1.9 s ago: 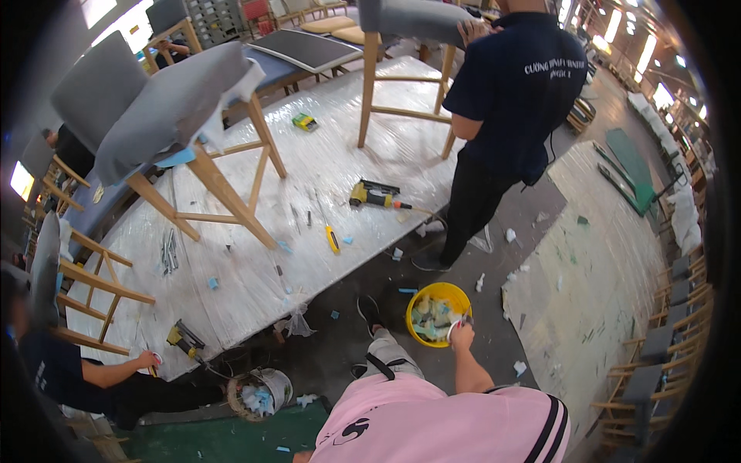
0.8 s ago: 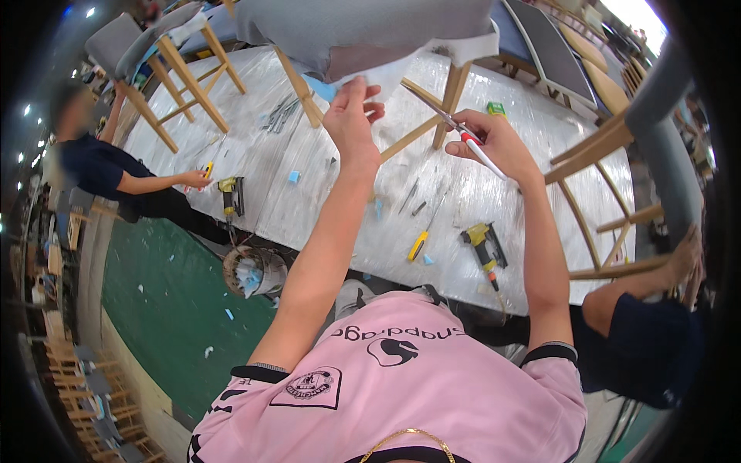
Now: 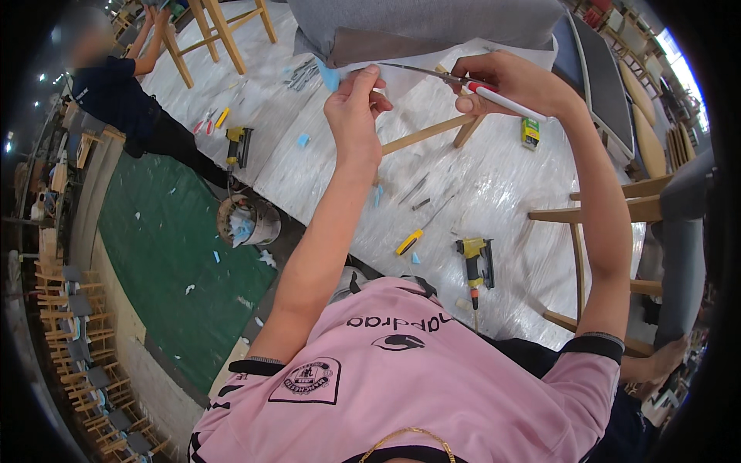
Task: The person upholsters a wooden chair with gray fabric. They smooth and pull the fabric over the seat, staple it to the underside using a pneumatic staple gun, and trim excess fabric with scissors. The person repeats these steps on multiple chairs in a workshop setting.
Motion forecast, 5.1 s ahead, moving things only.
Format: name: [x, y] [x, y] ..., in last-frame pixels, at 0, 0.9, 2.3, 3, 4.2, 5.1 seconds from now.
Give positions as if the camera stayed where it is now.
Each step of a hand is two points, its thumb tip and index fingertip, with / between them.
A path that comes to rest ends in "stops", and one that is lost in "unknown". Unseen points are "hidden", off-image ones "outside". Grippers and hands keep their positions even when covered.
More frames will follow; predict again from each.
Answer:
red and white scissors: [469, 86] [462, 57] [456, 61] [467, 64] [442, 63] [428, 301]
left hand: [371, 69]/[374, 77] [371, 69]/[372, 81] [365, 80]/[374, 82] [358, 73]/[361, 80] [362, 75]/[364, 82] [311, 170]/[308, 182]
right hand: [452, 114]/[465, 91] [453, 88]/[446, 58] [443, 96]/[439, 65] [454, 98]/[454, 65] [429, 93]/[426, 58] [421, 295]/[420, 293]

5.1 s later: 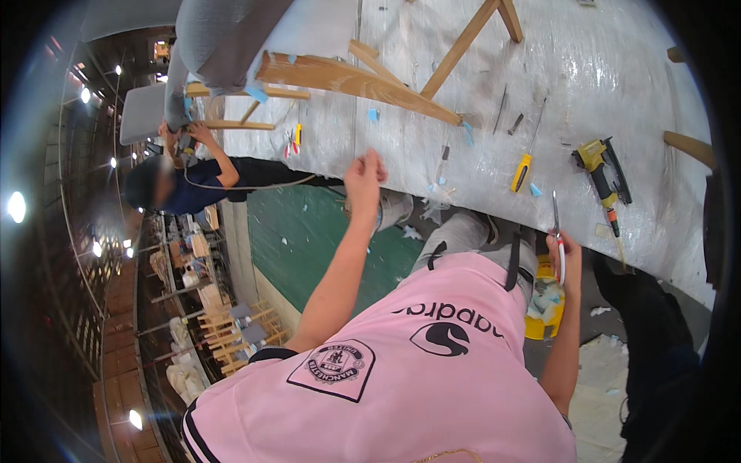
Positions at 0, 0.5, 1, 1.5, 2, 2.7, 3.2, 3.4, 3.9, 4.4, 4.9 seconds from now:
red and white scissors: [559, 241] [314, 135] [264, 136] [252, 128] [253, 126] [250, 128] [252, 122] [281, 131] [400, 181] [499, 251] [397, 167]
left hand: [365, 151]/[372, 162] [258, 40]/outside [250, 56]/outside [254, 35]/outside [258, 26]/outside [263, 25]/outside [263, 27]/outside [267, 39]/outside [327, 34]/[330, 15] [371, 224]/[371, 224] [348, 241]/[350, 240]
right hand: [549, 236]/[549, 232] [301, 138]/[300, 129] [245, 140]/[254, 138] [233, 127]/[236, 128] [231, 126]/[244, 123] [231, 122]/[238, 121] [230, 115]/[237, 120] [266, 126]/[266, 130] [403, 166]/[396, 167] [500, 230]/[497, 238] [387, 165]/[400, 172]

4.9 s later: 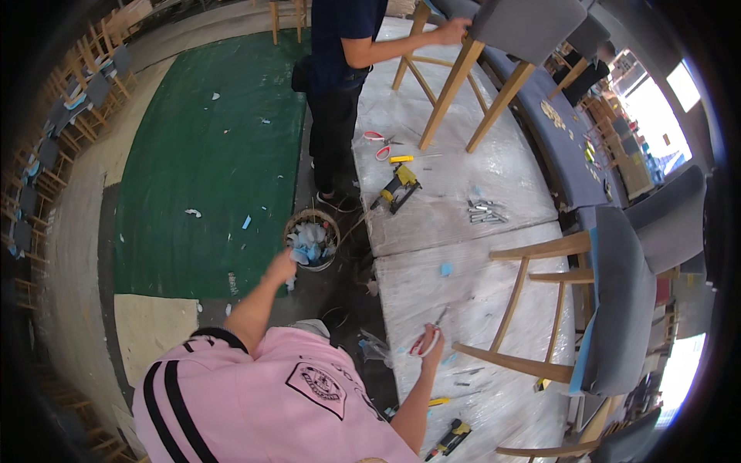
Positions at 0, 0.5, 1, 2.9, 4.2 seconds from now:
red and white scissors: [430, 336] [392, 392] hidden [557, 425] [550, 424]
left hand: [294, 259]/[291, 254] [280, 122]/[279, 122] [336, 62]/[320, 49] [575, 372]/[566, 376] [571, 375]/[561, 374]
right hand: [429, 326]/[423, 337] [386, 373]/[384, 383] [406, 347]/[402, 355] [548, 419]/[556, 417] [542, 417]/[550, 414]

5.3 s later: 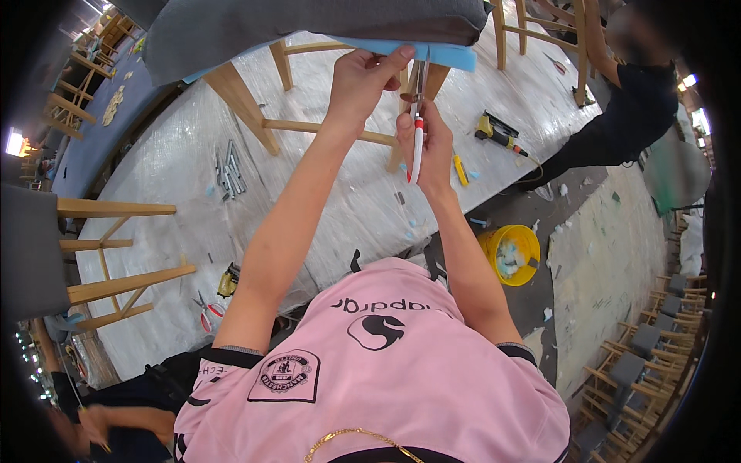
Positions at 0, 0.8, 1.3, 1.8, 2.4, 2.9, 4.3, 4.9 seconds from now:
red and white scissors: [418, 119] [419, 113] [439, 161] [465, 200] [577, 193] outside outside outside
left hand: [411, 51]/[400, 61] [411, 49]/[403, 60] [435, 56]/[431, 71] [436, 201]/[433, 198] outside outside outside outside
right hand: [397, 113]/[404, 101] [397, 100]/[399, 96] [427, 150]/[420, 146] [445, 201]/[455, 186] [574, 177]/[574, 179] outside outside outside

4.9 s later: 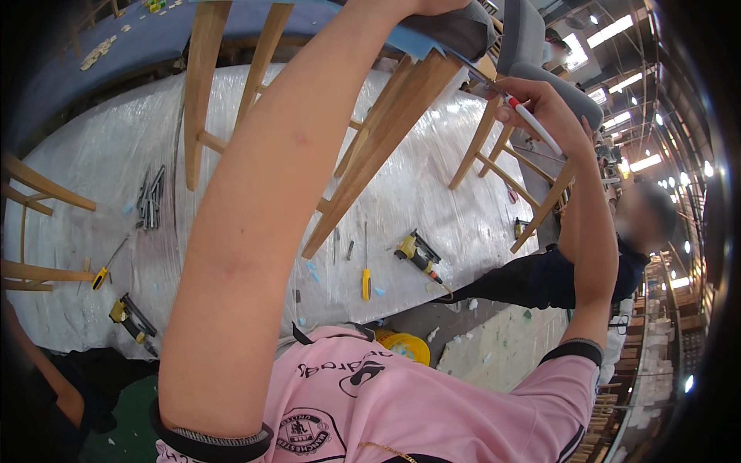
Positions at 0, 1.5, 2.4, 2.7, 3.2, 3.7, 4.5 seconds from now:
red and white scissors: [512, 102] [461, 177] [410, 334] [395, 306] [388, 289] [389, 268] [397, 271]
wooden chair with gray fabric: [330, 23] [330, 23] [330, 23] [311, 41] [274, 65] [320, 54] [321, 65]
left hand: outside outside outside [400, 3]/[388, 3] [348, 155]/[367, 135] [345, 115]/[354, 99] [388, 206]/[360, 175]
right hand: [490, 114]/[489, 97] [433, 173]/[451, 157] [398, 327]/[397, 325] [381, 306]/[391, 296] [381, 289]/[394, 278] [374, 260]/[382, 251] outside

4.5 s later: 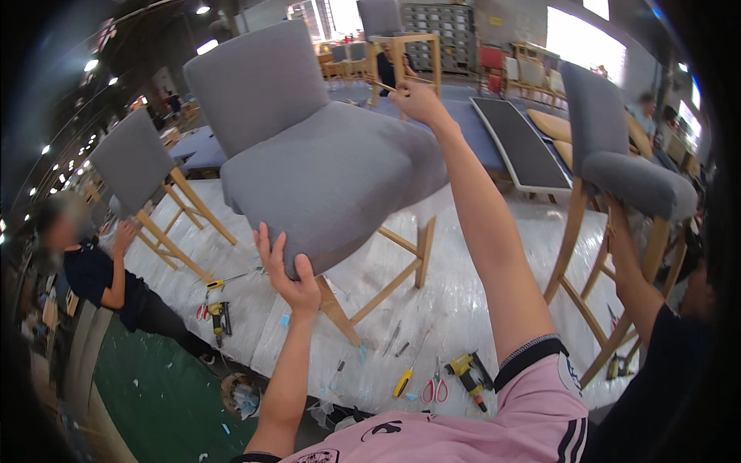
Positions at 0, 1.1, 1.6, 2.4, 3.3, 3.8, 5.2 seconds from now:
wooden chair with gray fabric: [330, 185] [368, 157] [315, 175] [297, 188] stops
left hand: [300, 255]/[282, 233] [296, 194]/[277, 176] [227, 171]/[239, 170] [333, 185]/[334, 144] [328, 195]/[340, 150] [322, 211]/[315, 183] [329, 227]/[331, 228]
right hand: [393, 99]/[402, 92] [464, 123]/[464, 121] [316, 207]/[366, 163] [294, 247]/[332, 208] [322, 224]/[317, 245] [326, 231]/[316, 245] [338, 232]/[335, 253]

